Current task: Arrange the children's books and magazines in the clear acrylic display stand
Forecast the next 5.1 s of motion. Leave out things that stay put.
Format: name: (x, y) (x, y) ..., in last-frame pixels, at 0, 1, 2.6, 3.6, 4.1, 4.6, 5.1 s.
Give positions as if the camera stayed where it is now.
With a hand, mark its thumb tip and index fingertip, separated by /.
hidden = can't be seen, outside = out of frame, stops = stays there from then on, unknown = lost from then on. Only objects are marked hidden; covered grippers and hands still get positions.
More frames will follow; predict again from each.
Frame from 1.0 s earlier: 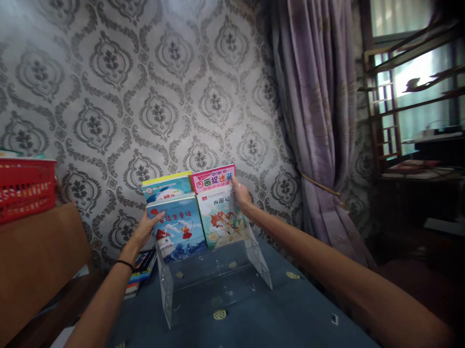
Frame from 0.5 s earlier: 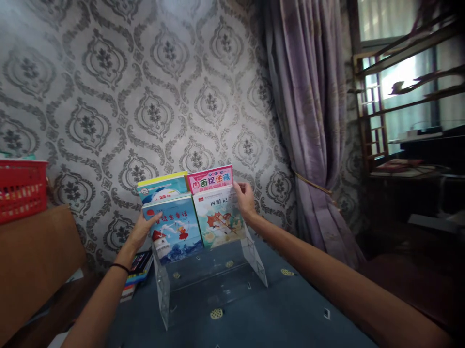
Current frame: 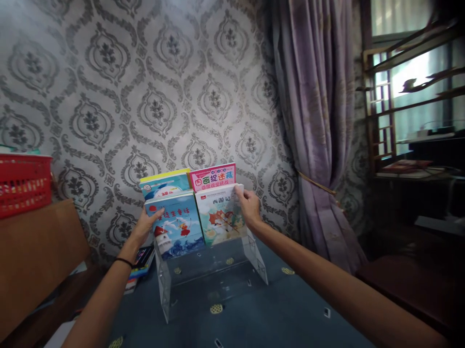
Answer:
left hand: (164, 208)/(158, 199) (164, 209)/(157, 201) (168, 237)/(155, 226) (196, 245)/(196, 231) (209, 247)/(207, 234) (204, 232)/(209, 225) (191, 203)/(196, 193)

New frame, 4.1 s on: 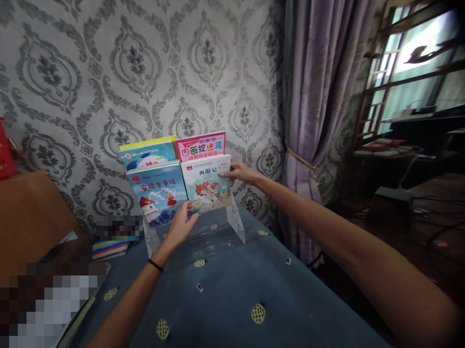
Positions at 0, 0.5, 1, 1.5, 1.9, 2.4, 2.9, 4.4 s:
left hand: (196, 214)/(194, 203) (190, 200)/(195, 194) (177, 173)/(183, 162) (175, 170)/(181, 165) (160, 170)/(162, 155) (147, 200)/(141, 191) (149, 205)/(142, 194) (144, 219)/(148, 214)
right hand: (219, 177)/(219, 174) (220, 175)/(219, 174) (194, 196)/(189, 181) (169, 192)/(178, 169) (167, 185)/(178, 168) (170, 185)/(176, 170) (169, 187)/(174, 171) (166, 187)/(173, 172)

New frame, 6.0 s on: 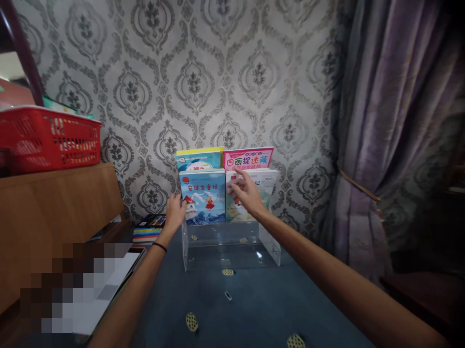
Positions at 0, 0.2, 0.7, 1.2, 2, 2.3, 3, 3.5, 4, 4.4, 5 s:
left hand: (184, 201)/(186, 198) (183, 201)/(182, 192) (226, 177)/(231, 169) (234, 174)/(235, 173) (215, 175)/(216, 167) (216, 173)/(214, 171) (184, 217)/(184, 210) (178, 252)/(181, 248) (178, 252)/(182, 248) (177, 254)/(182, 249) (169, 214)/(173, 208)
right hand: (231, 185)/(231, 168) (245, 187)/(246, 170) (270, 186)/(275, 175) (269, 186)/(266, 185) (269, 189)/(268, 187) (270, 194)/(270, 189) (235, 237)/(233, 229) (191, 257)/(190, 245) (180, 276)/(181, 277) (179, 276)/(180, 278) (184, 275)/(184, 275)

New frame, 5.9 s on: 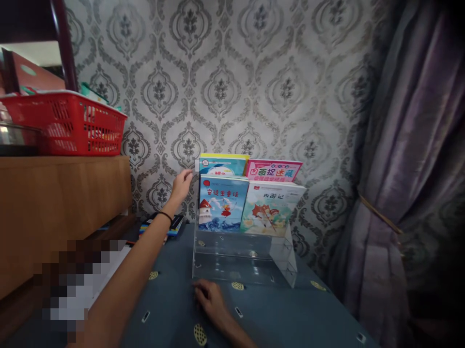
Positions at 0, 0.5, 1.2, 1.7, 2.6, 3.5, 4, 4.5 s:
left hand: (191, 175)/(194, 172) (202, 169)/(203, 174) (203, 169)/(200, 175) (202, 169)/(201, 174) (196, 167)/(200, 180) unknown

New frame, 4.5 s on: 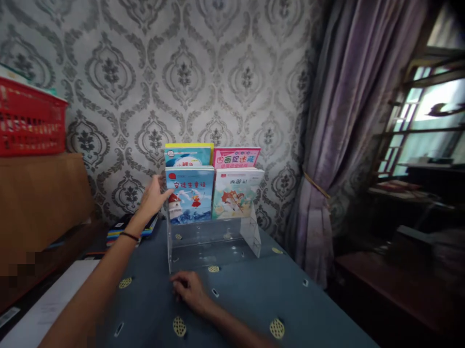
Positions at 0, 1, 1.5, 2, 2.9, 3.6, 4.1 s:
right hand: (173, 285)/(167, 284) (256, 203)/(252, 193) (250, 199)/(246, 190) (257, 196)/(261, 184) (255, 168)/(256, 176) (252, 167)/(255, 178) (252, 168)/(250, 182)

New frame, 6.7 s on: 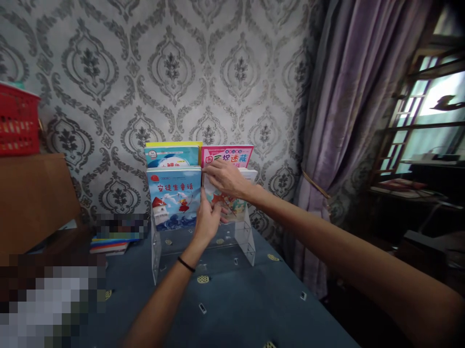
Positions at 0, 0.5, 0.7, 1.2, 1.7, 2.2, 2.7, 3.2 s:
left hand: (219, 202)/(203, 187) (219, 202)/(203, 187) (216, 201)/(206, 187) (219, 206)/(202, 190) (217, 220)/(202, 206) (210, 230)/(200, 213) (164, 241)/(165, 229) (155, 243)/(157, 232)
right hand: (207, 175)/(202, 174) (208, 175)/(203, 176) (208, 175)/(204, 177) (207, 175)/(205, 177) (208, 175)/(203, 176) (209, 178)/(202, 169) (192, 246)/(185, 241) (182, 230)/(191, 212)

